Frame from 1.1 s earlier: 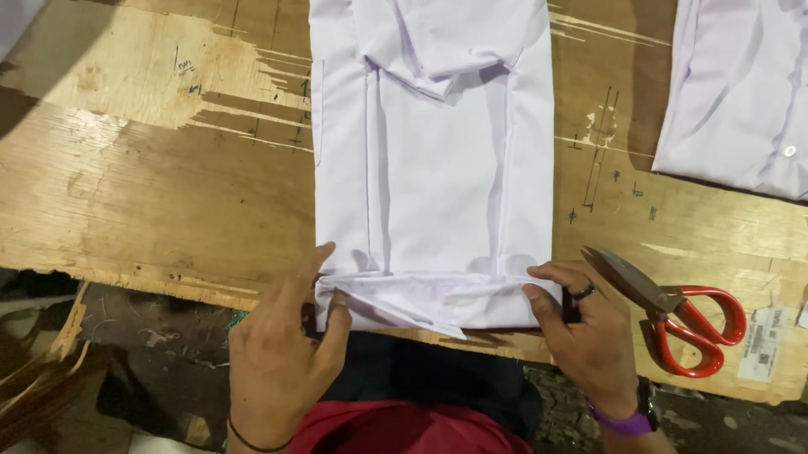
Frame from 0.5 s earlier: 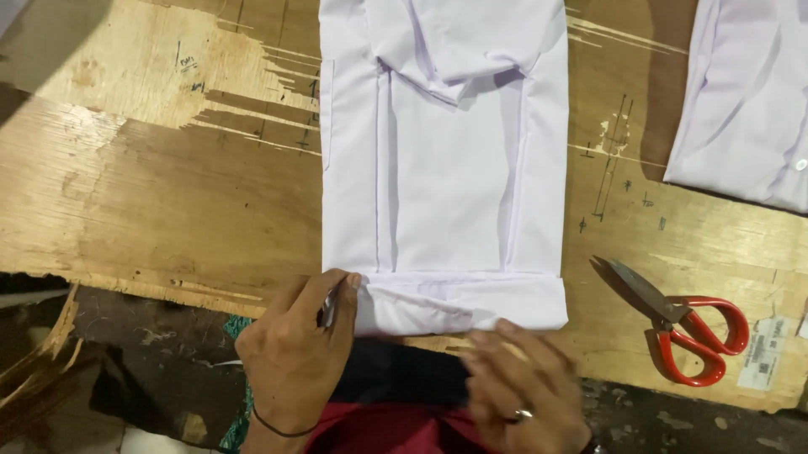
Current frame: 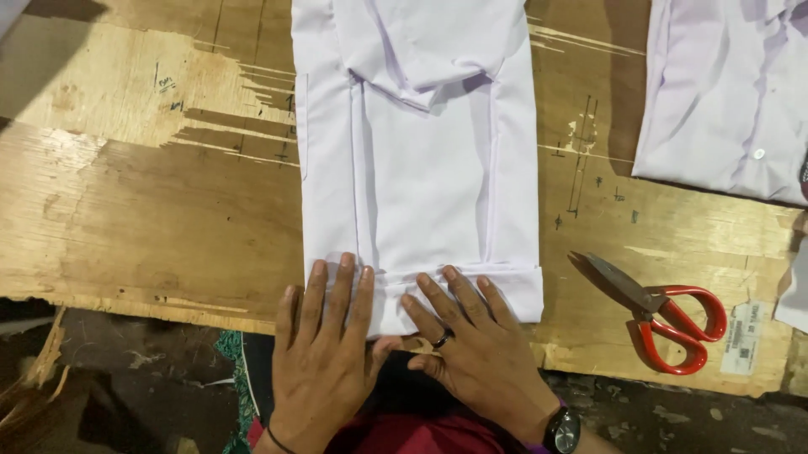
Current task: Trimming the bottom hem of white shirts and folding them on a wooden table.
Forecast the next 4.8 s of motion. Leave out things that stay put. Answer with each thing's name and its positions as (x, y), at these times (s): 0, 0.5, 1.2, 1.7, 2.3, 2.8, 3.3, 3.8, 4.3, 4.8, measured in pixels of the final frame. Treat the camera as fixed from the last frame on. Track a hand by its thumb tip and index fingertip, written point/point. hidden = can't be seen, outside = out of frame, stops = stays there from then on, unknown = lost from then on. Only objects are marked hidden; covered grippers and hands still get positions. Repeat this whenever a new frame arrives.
white button-up shirt with crest badge: (418, 151) (411, 140) (418, 156) (419, 161) (424, 162) (422, 158) (426, 83) outside outside outside
left hand: (399, 334)/(367, 269) (438, 354)/(395, 270) (380, 314)/(341, 248) (324, 296)/(312, 285) (333, 346)/(345, 318) (323, 351)/(333, 335) (278, 165)/(287, 151) outside outside (303, 34)/(310, 55)
right hand: (406, 364)/(400, 298) (414, 361)/(408, 296) (412, 360)/(406, 290) (533, 289)/(542, 262) (492, 365)/(507, 296) (509, 353)/(515, 300) (621, 185)/(622, 163) outside outside (532, 98)/(535, 100)

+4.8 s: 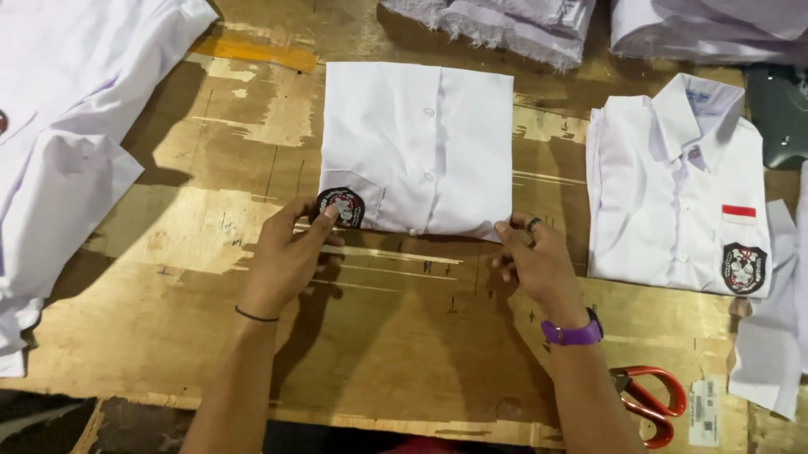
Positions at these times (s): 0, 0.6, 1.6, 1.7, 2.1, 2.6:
white button-up shirt with crest badge: (418, 150) (411, 173) (410, 186) (408, 186) (410, 196) (410, 182)
left hand: (334, 207)/(336, 210) (328, 237)/(321, 244) (324, 256)/(319, 257) (325, 261)/(317, 258) (364, 232)/(317, 192) (397, 180)/(374, 125)
right hand: (501, 226)/(506, 222) (496, 232)/(509, 237) (498, 241)/(503, 236) (496, 242)/(505, 233) (468, 221)/(485, 181) (399, 204)/(411, 154)

